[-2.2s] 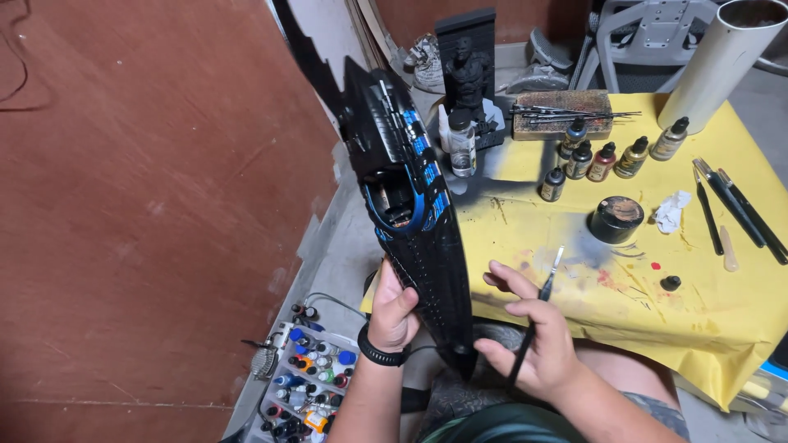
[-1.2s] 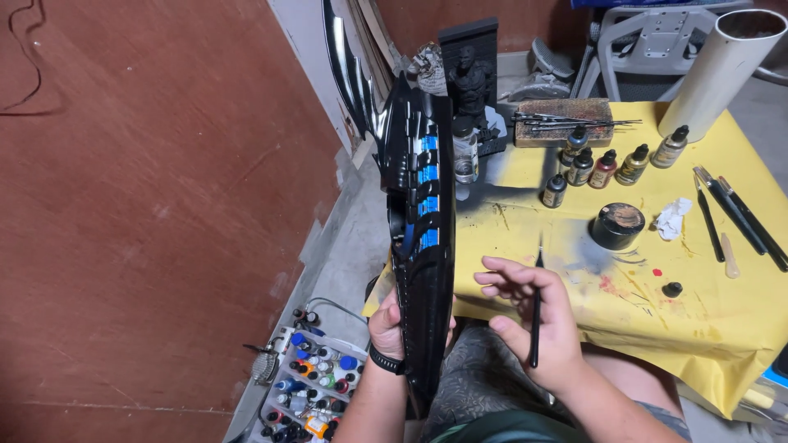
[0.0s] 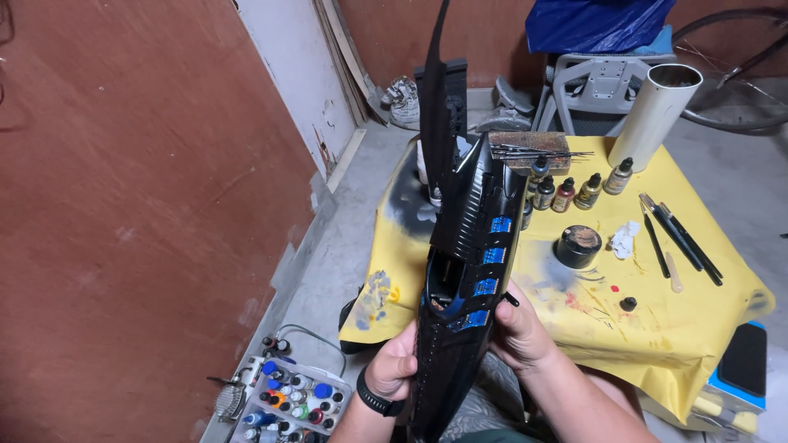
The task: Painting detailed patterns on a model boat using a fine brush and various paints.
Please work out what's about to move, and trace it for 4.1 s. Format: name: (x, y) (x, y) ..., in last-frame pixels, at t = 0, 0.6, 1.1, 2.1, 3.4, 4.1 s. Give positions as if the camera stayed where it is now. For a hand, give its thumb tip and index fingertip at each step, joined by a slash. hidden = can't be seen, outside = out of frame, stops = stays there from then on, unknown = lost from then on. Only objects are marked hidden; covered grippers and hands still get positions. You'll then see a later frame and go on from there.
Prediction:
black model boat with blue details: (465, 273) (459, 280) (465, 286) (440, 308) (436, 304) (432, 304)
fine black paintbrush: (510, 298) (494, 302) (498, 316) (622, 390) (620, 398) (619, 398)
left hand: (419, 366)/(448, 308) (460, 384)/(427, 294) (448, 390)/(400, 303) (398, 388)/(385, 303) (400, 387)/(370, 295) (399, 384)/(367, 293)
right hand: (498, 312)/(462, 265) (475, 314)/(461, 263) (483, 328)/(466, 277) (594, 396)/(604, 359) (591, 403)/(599, 365) (589, 403)/(595, 366)

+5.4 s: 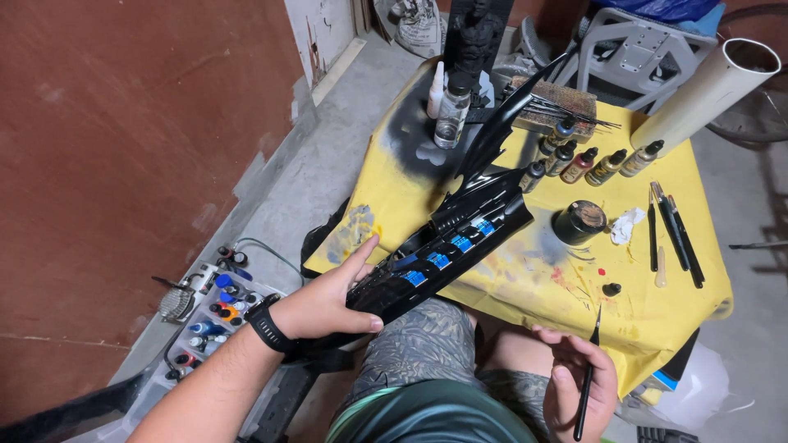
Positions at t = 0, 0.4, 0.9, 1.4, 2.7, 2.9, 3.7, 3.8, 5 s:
black model boat with blue details: (425, 258) (427, 251) (431, 257) (432, 258) (443, 259) (449, 267) (443, 263) (437, 256) (361, 219)
fine black paintbrush: (587, 375) (589, 374) (588, 373) (589, 374) (571, 377) (569, 377) (567, 380) (568, 378) (568, 339)
left hand: (371, 328)/(376, 238) (375, 332)/(365, 224) (377, 339)/(362, 227) (378, 342)/(373, 231) (364, 264)/(371, 246) (357, 255)/(377, 257) (347, 246)/(375, 249) (341, 240)/(371, 246) (354, 307)/(328, 212)
right hand: (554, 371)/(571, 341) (555, 371)/(572, 339) (553, 372)/(569, 339) (555, 371)/(571, 339) (543, 360)/(555, 331) (545, 370)/(548, 330) (546, 363)/(557, 334) (538, 364)/(561, 323) (533, 357)/(547, 329)

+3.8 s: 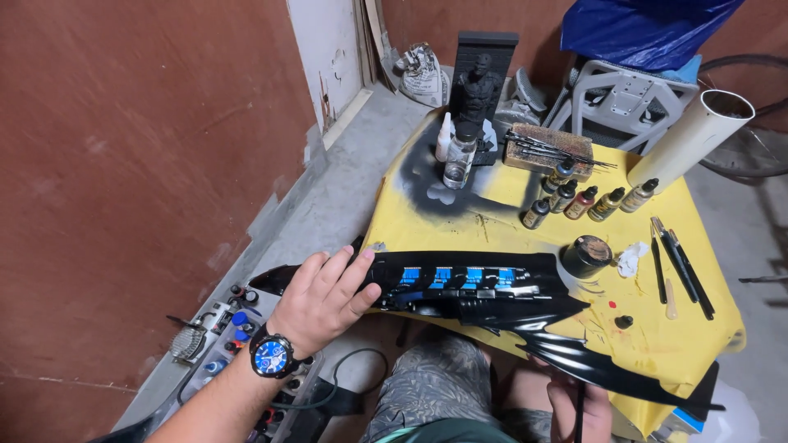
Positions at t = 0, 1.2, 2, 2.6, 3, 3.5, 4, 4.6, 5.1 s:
black model boat with blue details: (443, 287) (371, 253) (371, 255) (384, 271) (389, 281) (411, 302) (424, 315) stops
fine black paintbrush: (580, 409) (578, 369) (580, 370) (588, 359) (586, 359) (584, 362) (578, 389) (576, 392) (575, 398)
left hand: (353, 273)/(382, 278) (366, 337)/(340, 247) (369, 333)/(335, 258) (368, 345)/(345, 268) (370, 355)/(354, 277) (374, 377)/(364, 288) (379, 386)/(366, 292) stops
right hand: (549, 395)/(569, 352) (544, 388)/(556, 359) (548, 389)/(559, 358) (555, 390)/(565, 360) (556, 390)/(565, 359) (554, 391)/(563, 362) (550, 391)/(559, 365) stops

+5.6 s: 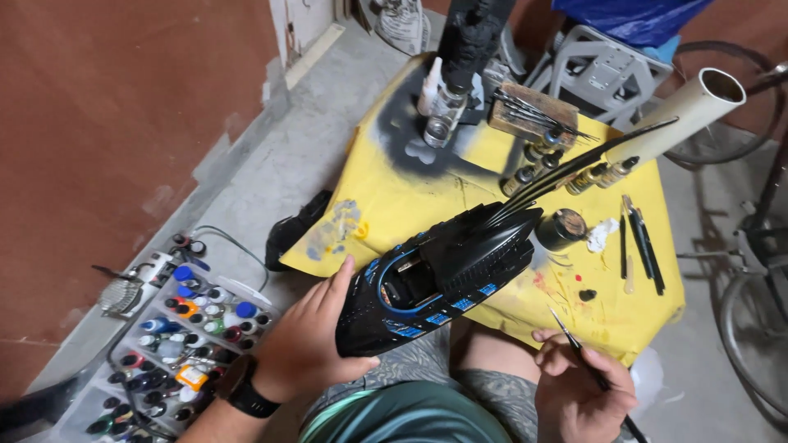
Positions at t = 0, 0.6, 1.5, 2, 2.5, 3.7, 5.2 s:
black model boat with blue details: (421, 281) (437, 300) (441, 307) (442, 307) (444, 307) (442, 307) (423, 296)
fine black paintbrush: (598, 375) (598, 387) (578, 382) (567, 383) (536, 364) (563, 376) (642, 344)
left hand: (368, 362)/(347, 261) (384, 370)/(363, 275) (378, 391)/(371, 281) (379, 392)/(374, 284) (380, 394)/(375, 285) (379, 392)/(377, 286) (367, 383)/(358, 279)
right hand: (613, 377)/(588, 352) (565, 368)/(581, 360) (539, 351)/(555, 351) (532, 346)/(544, 347) (518, 330)/(515, 328) (526, 342)/(532, 338) (615, 312)/(633, 307)

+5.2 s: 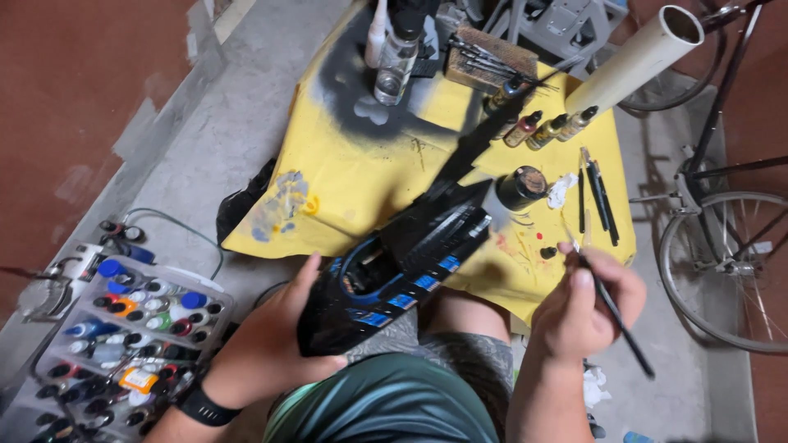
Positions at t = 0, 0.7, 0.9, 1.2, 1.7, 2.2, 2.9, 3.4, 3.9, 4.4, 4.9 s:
black model boat with blue details: (388, 271) (375, 258) (376, 257) (380, 265) (400, 281) (401, 280) (401, 279) (401, 279) (401, 279) (401, 279) (400, 272)
fine black paintbrush: (608, 305) (579, 196) (581, 195) (613, 261) (562, 328) (554, 336) (549, 339) (549, 339) (547, 339) (547, 338) (557, 347)
left hand: (333, 367)/(314, 258) (329, 357)/(296, 251) (329, 357)/(298, 251) (331, 361)/(303, 254) (343, 375)/(321, 263) (346, 375)/(325, 263) (344, 373)/(324, 263) (343, 374)/(324, 263) (344, 375)/(324, 262) (344, 373)/(325, 262) (347, 363)/(318, 263)
right hand: (582, 275)/(601, 268) (548, 192)/(554, 184) (549, 191)/(554, 183) (572, 239)/(590, 235) (511, 305)/(526, 298) (501, 303)/(511, 300) (494, 303)/(503, 299) (494, 301)/(505, 298) (491, 301)/(501, 298) (492, 301)/(501, 297) (508, 316)/(523, 311)

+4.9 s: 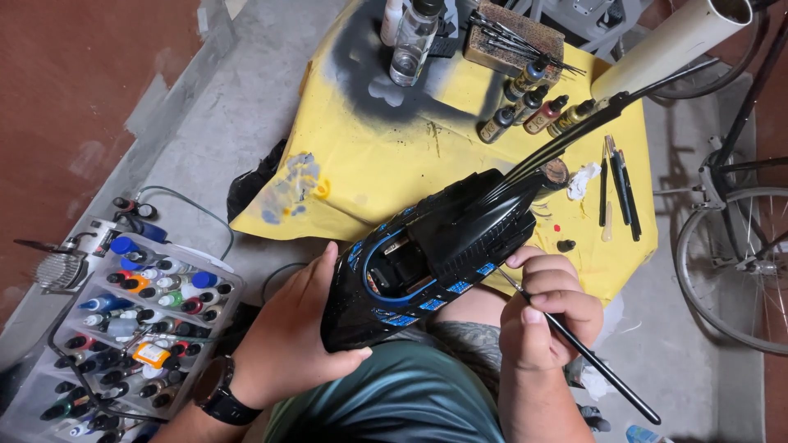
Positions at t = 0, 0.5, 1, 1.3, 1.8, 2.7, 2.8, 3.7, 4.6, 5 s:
black model boat with blue details: (414, 261) (415, 261) (415, 261) (415, 262) (415, 261) (399, 247) (397, 247) (390, 233) (375, 221) (375, 218)
fine black paintbrush: (579, 346) (574, 349) (572, 345) (574, 345) (578, 345) (591, 338) (588, 336) (588, 331) (593, 330) (596, 332)
left hand: (357, 351)/(330, 250) (360, 350)/(332, 250) (358, 349)/(331, 249) (360, 349)/(332, 250) (358, 348)/(333, 247) (348, 322)/(320, 246) (346, 323)/(321, 245) (323, 303)/(312, 235) (329, 284)/(295, 220) (324, 290)/(298, 228)
right hand: (527, 311)/(543, 307) (524, 306)/(539, 304) (522, 303)/(536, 301) (522, 306)/(538, 303) (525, 309)/(538, 306) (540, 314)/(552, 307) (537, 311)/(549, 304) (539, 309)/(552, 301) stops

